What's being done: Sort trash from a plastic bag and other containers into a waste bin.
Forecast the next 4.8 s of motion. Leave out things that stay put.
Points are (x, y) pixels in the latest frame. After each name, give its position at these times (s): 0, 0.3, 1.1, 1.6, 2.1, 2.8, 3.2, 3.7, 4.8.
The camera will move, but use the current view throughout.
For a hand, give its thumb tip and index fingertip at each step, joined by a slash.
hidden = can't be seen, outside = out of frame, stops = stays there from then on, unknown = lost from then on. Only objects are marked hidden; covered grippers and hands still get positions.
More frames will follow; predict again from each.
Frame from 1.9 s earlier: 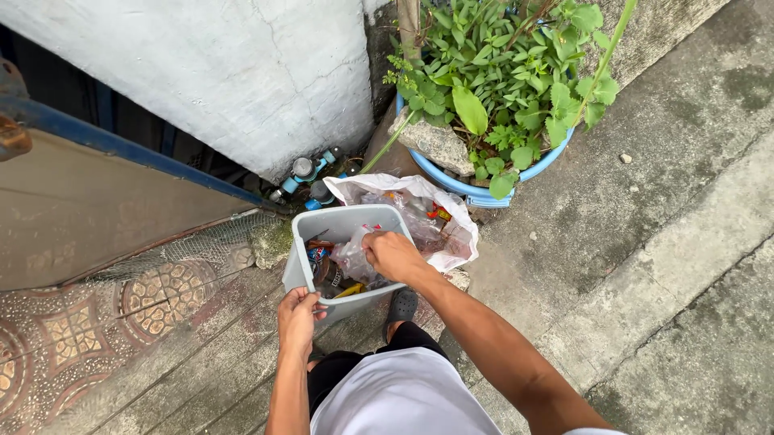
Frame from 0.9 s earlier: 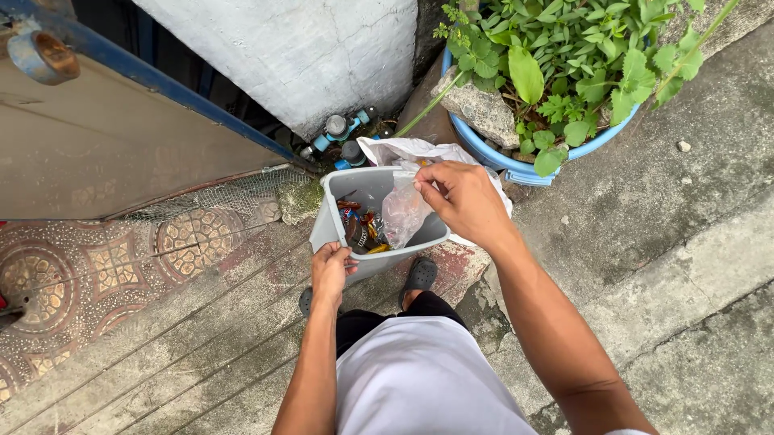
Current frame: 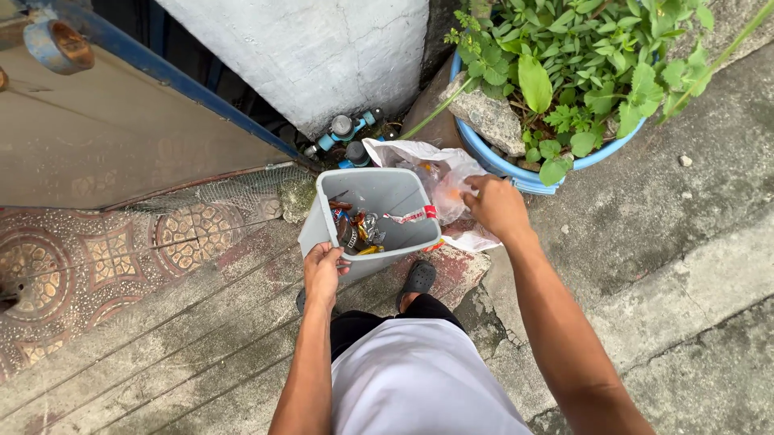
grey plastic waste bin: (369, 217) (370, 215) (381, 220) (377, 222) (382, 230) (395, 233) (390, 229) (384, 222) (375, 224)
clear plastic bag: (450, 196) (449, 186) (449, 180) (449, 180) (449, 180) (449, 180) (449, 180) hidden hidden
red and white wrapper strip: (414, 215) (414, 215) (445, 197) hidden hidden hidden hidden hidden hidden
plastic cup with brown lid and straw: (346, 232) (346, 232) (346, 232) (346, 232) (346, 232) (379, 244) (391, 217) (475, 180) (465, 209)
left hand: (339, 248)/(342, 249) (336, 247)/(339, 249) (345, 252)/(348, 255) (337, 257)/(341, 259) (349, 274)/(349, 274) (366, 272)/(365, 272) (354, 262)/(356, 263) (342, 259)/(345, 260) (332, 266)/(337, 267)
right hand: (463, 193)/(465, 180) (442, 208)/(443, 201) (465, 200)/(465, 199) (445, 199)/(451, 201) (354, 234)/(367, 241) (376, 233)/(381, 238) (417, 229)/(417, 231) (496, 192)/(498, 201) (404, 239)/(405, 225)

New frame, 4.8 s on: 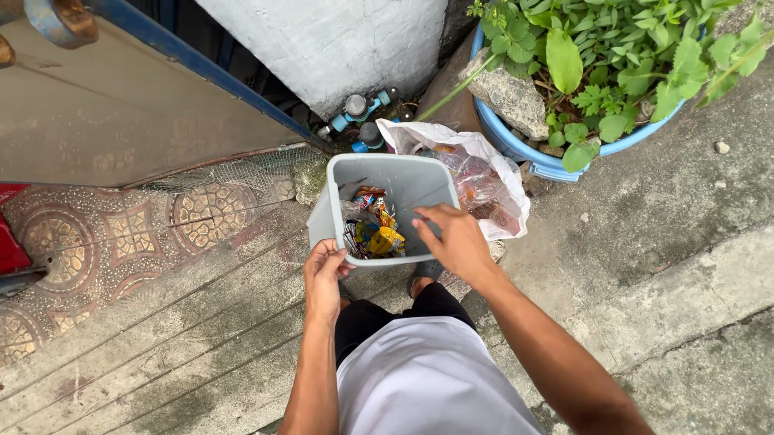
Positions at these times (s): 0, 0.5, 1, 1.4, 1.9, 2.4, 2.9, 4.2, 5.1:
grey plastic waste bin: (387, 209) (412, 199) (432, 222) (429, 223) (420, 210) (407, 197) (407, 195) (461, 125) (460, 118)
small blue and red wrapper: (370, 193) (370, 193) (395, 203) (409, 208) (436, 195) (482, 190) hidden hidden hidden
left hand: (342, 250)/(347, 252) (360, 244)/(362, 241) (375, 256)/(375, 256) (376, 260)/(377, 259) (372, 248)/(373, 249) (357, 234)/(361, 231) (373, 220)/(376, 214) (492, 135)/(488, 135) (536, 105)/(527, 91)
right hand: (416, 225)/(418, 211) (482, 221)/(485, 207) (409, 202)/(409, 197) (421, 207)/(419, 199) (452, 205)/(456, 198) (505, 192)/(516, 187) (480, 215)/(500, 214) (526, 155)/(523, 142) (523, 150)/(511, 142)

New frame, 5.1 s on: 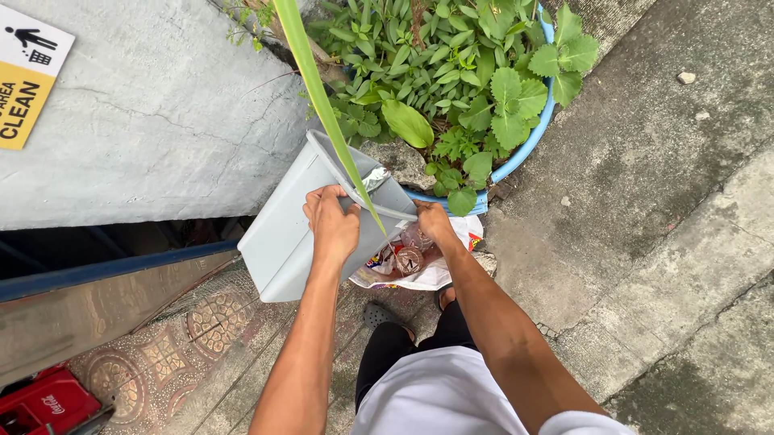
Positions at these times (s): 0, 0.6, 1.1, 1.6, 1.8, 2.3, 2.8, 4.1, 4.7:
grey plastic waste bin: (324, 220) (322, 220) (321, 218) (317, 214) (318, 214) (316, 213) (314, 210) (310, 201) (308, 199)
left hand: (358, 207)/(346, 196) (353, 205)/(343, 196) (354, 198)/(341, 188) (355, 194)/(343, 185) (355, 193)/(344, 184) (356, 191)/(345, 182) (357, 185)/(346, 175) (358, 176)/(345, 167) (363, 172)/(352, 162)

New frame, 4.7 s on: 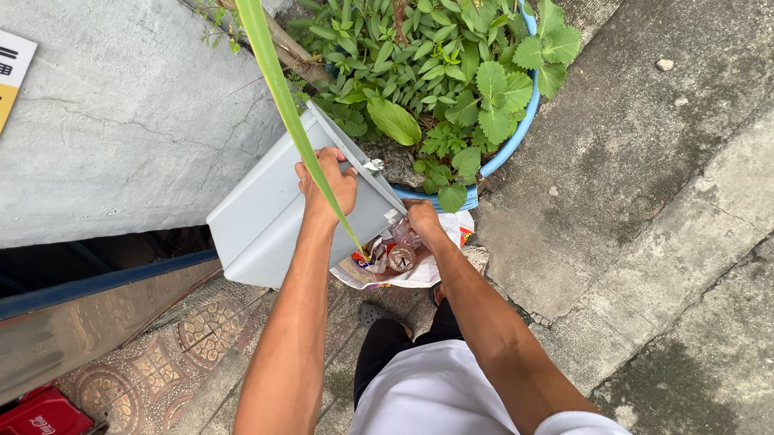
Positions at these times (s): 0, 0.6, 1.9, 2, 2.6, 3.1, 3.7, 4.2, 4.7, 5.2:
grey plastic waste bin: (299, 202) (297, 198) (296, 188) (295, 187) (295, 183) (294, 183) (294, 184) (305, 215) (277, 270) (269, 307)
left hand: (354, 172)/(342, 162) (358, 166)/(346, 158) (365, 153)/(357, 143) (367, 151)/(359, 141) (371, 149)/(367, 139) (372, 147)/(368, 137) (373, 150)/(369, 141) (328, 222)/(320, 218) (251, 340)/(245, 334) (251, 381)/(249, 373)
right hand: (403, 200)/(396, 209) (404, 201)/(394, 208) (404, 206)/(392, 205) (406, 209)/(393, 207) (407, 210)/(395, 210) (406, 211)/(393, 208) (406, 212)/(393, 209) (400, 214)/(391, 203) (396, 229)/(394, 217) (424, 204)/(427, 200)

